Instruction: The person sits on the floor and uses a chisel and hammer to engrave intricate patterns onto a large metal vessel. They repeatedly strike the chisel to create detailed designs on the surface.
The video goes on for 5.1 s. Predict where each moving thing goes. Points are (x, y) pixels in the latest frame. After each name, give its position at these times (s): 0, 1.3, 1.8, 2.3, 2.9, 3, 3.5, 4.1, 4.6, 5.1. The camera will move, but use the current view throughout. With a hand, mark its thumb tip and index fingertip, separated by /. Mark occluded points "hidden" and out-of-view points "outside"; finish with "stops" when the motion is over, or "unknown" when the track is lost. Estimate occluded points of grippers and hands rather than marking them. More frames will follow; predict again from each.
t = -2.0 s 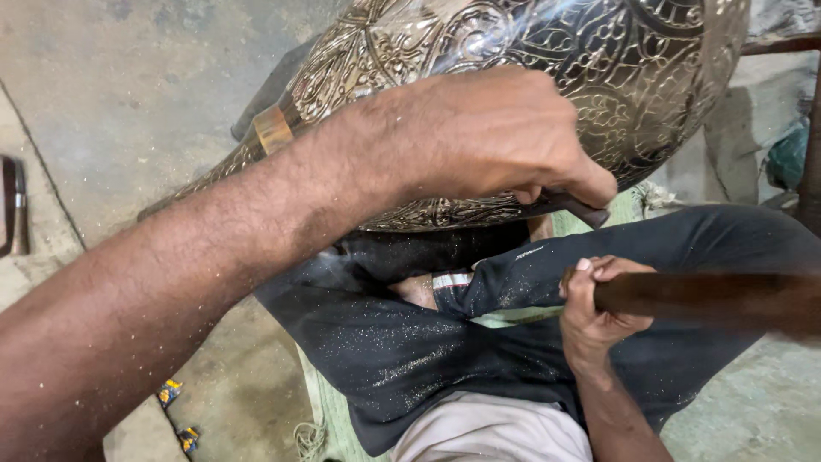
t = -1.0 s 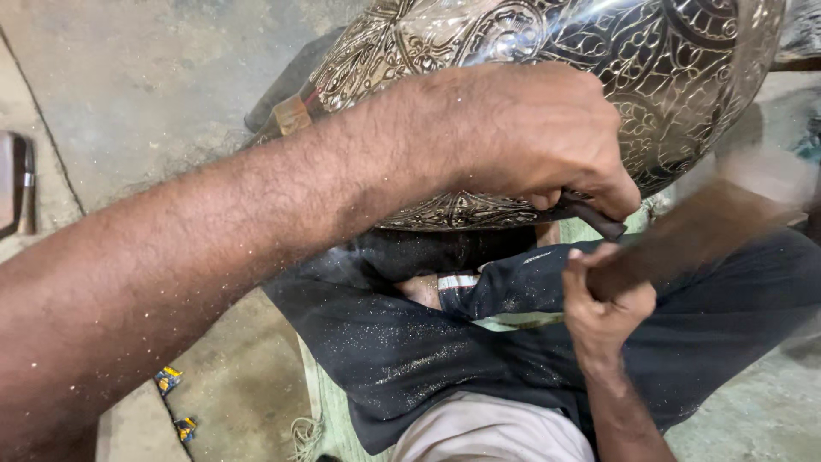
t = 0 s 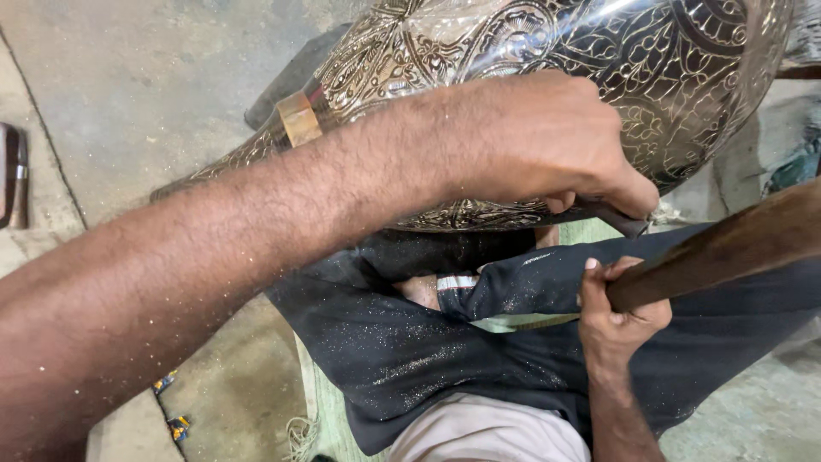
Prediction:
small metal chisel: (616, 218) (595, 221) (612, 209) (626, 210) (614, 210) (611, 214) (605, 214) (592, 215) (617, 208) (613, 206)
wooden mallet stick: (725, 250) (732, 272) (725, 246) (725, 314) (714, 234) (730, 298) (735, 322) (704, 242) (724, 224) (733, 303)
left hand: (610, 197)/(626, 207) (571, 196)/(598, 208) (612, 189)/(634, 199) (617, 182)/(648, 187) (595, 192)/(622, 194) (592, 195)/(610, 198) (571, 194)/(605, 198) (568, 193)/(588, 204) (591, 189)/(643, 196) (578, 186)/(600, 184)
right hand: (595, 265)/(607, 278) (586, 264)/(601, 275) (595, 266)/(612, 278) (618, 266)/(645, 282) (594, 257)/(611, 267) (595, 252)/(612, 268) (594, 257)/(611, 269) (591, 255)/(599, 265) (598, 258)/(612, 275) (602, 255)/(615, 268)

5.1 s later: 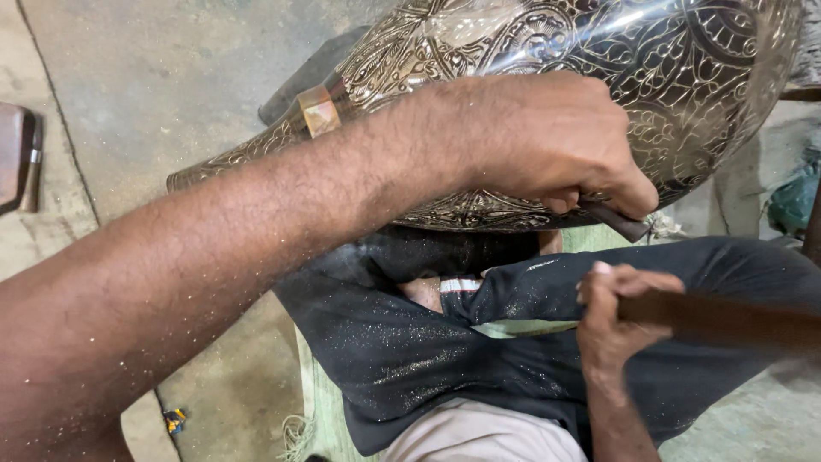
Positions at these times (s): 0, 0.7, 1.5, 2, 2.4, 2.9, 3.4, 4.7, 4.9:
small metal chisel: (616, 219) (609, 224) (601, 214) (613, 215) (606, 213) outside outside (600, 157) (597, 158)
wooden mallet stick: (725, 321) (726, 324) (690, 273) (700, 260) (717, 296) (786, 322) outside outside (784, 205)
left hand: (582, 199)/(605, 198) (579, 211)/(599, 217) (571, 198)/(605, 203) (585, 196)/(616, 204) (582, 198)/(614, 202) (551, 32)/outside (523, 49)/outside (553, 159)/(653, 129) (547, 165)/(638, 135)
right hand: (600, 269)/(612, 282) (598, 269)/(612, 280) (593, 273)/(606, 281) (603, 270)/(613, 282) (613, 275)/(632, 290) (683, 296)/(704, 311) (700, 283)/(725, 280) (761, 296)/(803, 245) (747, 293)/(781, 243)

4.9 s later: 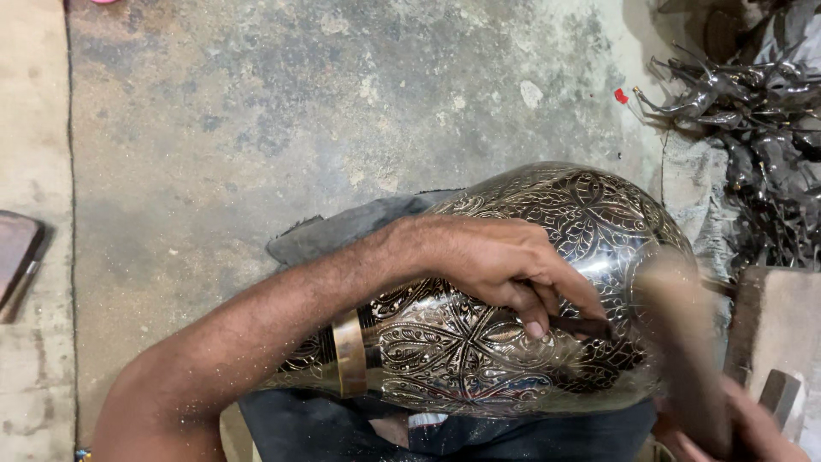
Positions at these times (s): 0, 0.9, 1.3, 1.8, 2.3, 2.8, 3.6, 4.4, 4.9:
small metal chisel: (577, 326) (570, 326) (573, 312) (571, 318) (568, 320) (568, 318) (572, 311) (565, 313) (571, 311)
wooden mallet stick: (684, 349) (658, 341) (733, 322) (642, 329) (638, 326) (655, 334) (750, 322) (754, 375) (757, 376)
left hand: (544, 324)/(602, 316) (533, 307)/(582, 313) (547, 326)/(602, 300) (543, 319)/(600, 309) (538, 315)/(588, 312) (538, 318)/(597, 302) (546, 316)/(594, 301) (533, 308)/(591, 307) (535, 314)/(584, 299)
right hand: (670, 417)/(686, 378) (666, 419)/(684, 372) (681, 416)/(698, 364) (683, 413)/(699, 359) (674, 413)/(688, 363) (675, 404)/(679, 359) (679, 401)/(688, 365) (666, 390)/(677, 350) (670, 385)/(677, 362)

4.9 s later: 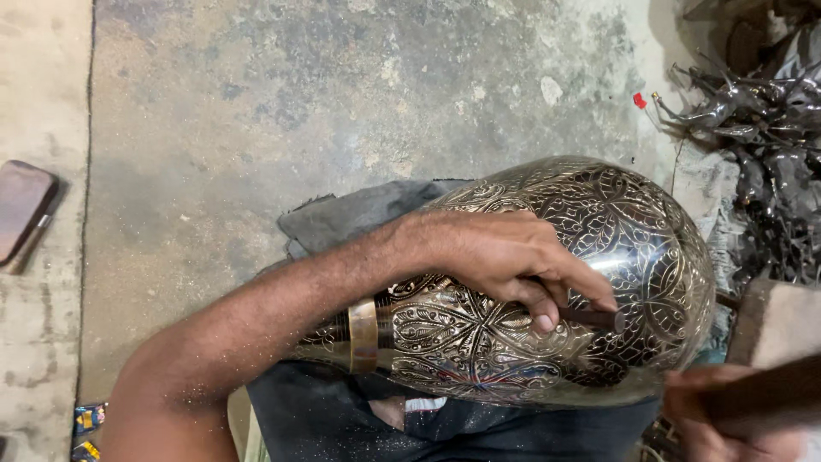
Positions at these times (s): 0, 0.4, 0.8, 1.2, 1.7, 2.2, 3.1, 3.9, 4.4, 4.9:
large engraved metal vase: (531, 286) (531, 286) (531, 286) (531, 286) (531, 286) (531, 286) (531, 286) (546, 300) (554, 289) (524, 271)
small metal chisel: (590, 317) (580, 319) (579, 319) (583, 316) (580, 314) (574, 315) (40, 263) (207, 270) (174, 296) (142, 322)
wooden mallet stick: (767, 398) (761, 345) (647, 319) (752, 382) (754, 380) (660, 346) (497, 460) outside stops
left hand: (552, 316)/(604, 306) (548, 321)/(608, 308) (551, 318)/(607, 311) (547, 324)/(605, 311) (545, 323)/(603, 308) (541, 331)/(605, 303) (42, 270)/(10, 249) (96, 347)/(178, 279) (89, 447)/(177, 309) (107, 414)/(196, 287)
right hand: (676, 399)/(685, 377) (670, 389)/(680, 373) (663, 390)/(672, 364) (673, 387)/(687, 369) (676, 381)/(691, 371) (679, 379)/(689, 362) (622, 363)/(618, 351) (728, 277)/(695, 254) (722, 254)/(704, 268) (708, 242)/(686, 251)

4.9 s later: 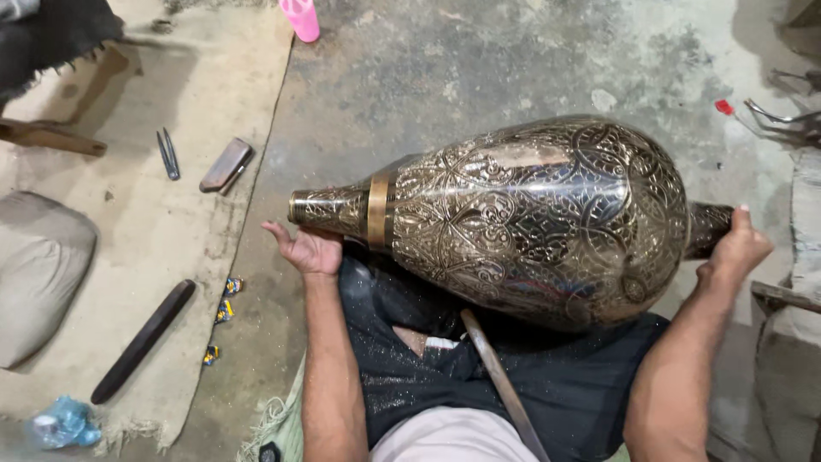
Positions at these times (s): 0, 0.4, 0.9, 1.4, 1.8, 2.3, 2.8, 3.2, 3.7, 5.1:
small metal chisel: (287, 221) (275, 233) (328, 97) (483, 143) (488, 189) (491, 195) (487, 198) (477, 202) (474, 201) (471, 195)
wooden mallet stick: (503, 382) (503, 382) (487, 340) (545, 318) (636, 231) (561, 203) (564, 204) (611, 253) (519, 195) (495, 186)
left hand: (264, 227)/(310, 191) (268, 216)/(279, 208) (338, 109)/(344, 90) (472, 167)/(499, 136) (476, 193)/(503, 183) (477, 198)/(505, 190) (475, 197)/(501, 195) (465, 202)/(491, 200) (463, 204)/(486, 202) (463, 198)/(486, 194)
right hand: (751, 202)/(735, 218) (686, 318)/(719, 303) (546, 431)/(547, 392) (605, 413)/(620, 393) (638, 397)/(661, 376) (617, 360)/(659, 332) (642, 317)/(612, 321) (688, 338)/(657, 338) (566, 313)/(589, 307) (570, 296)/(583, 296)

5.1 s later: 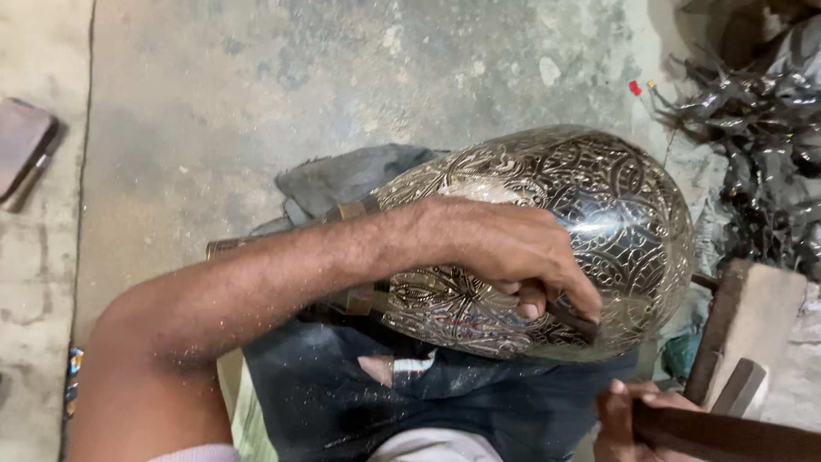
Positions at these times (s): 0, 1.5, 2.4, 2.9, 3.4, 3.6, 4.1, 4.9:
small metal chisel: (572, 320) (572, 317) (571, 308) (568, 310) (573, 308) (568, 307) (572, 304) (562, 299)
wooden mallet stick: (729, 436) (729, 419) (734, 402) (729, 416) (724, 410) (680, 348) (665, 340) (717, 374)
left hand: (560, 320)/(602, 329) (553, 316)/(590, 324) (548, 309)/(589, 312) (549, 310)/(581, 316) (549, 304)/(588, 314) (553, 310)/(595, 313) (551, 308)/(590, 305) (544, 300)/(587, 302)
right hand: (613, 384)/(631, 390) (608, 380)/(621, 379) (629, 372)/(635, 388) (616, 367)/(621, 381) (616, 366)/(631, 379) (612, 368)/(628, 366) (605, 371)/(626, 363) (607, 362)/(616, 378)

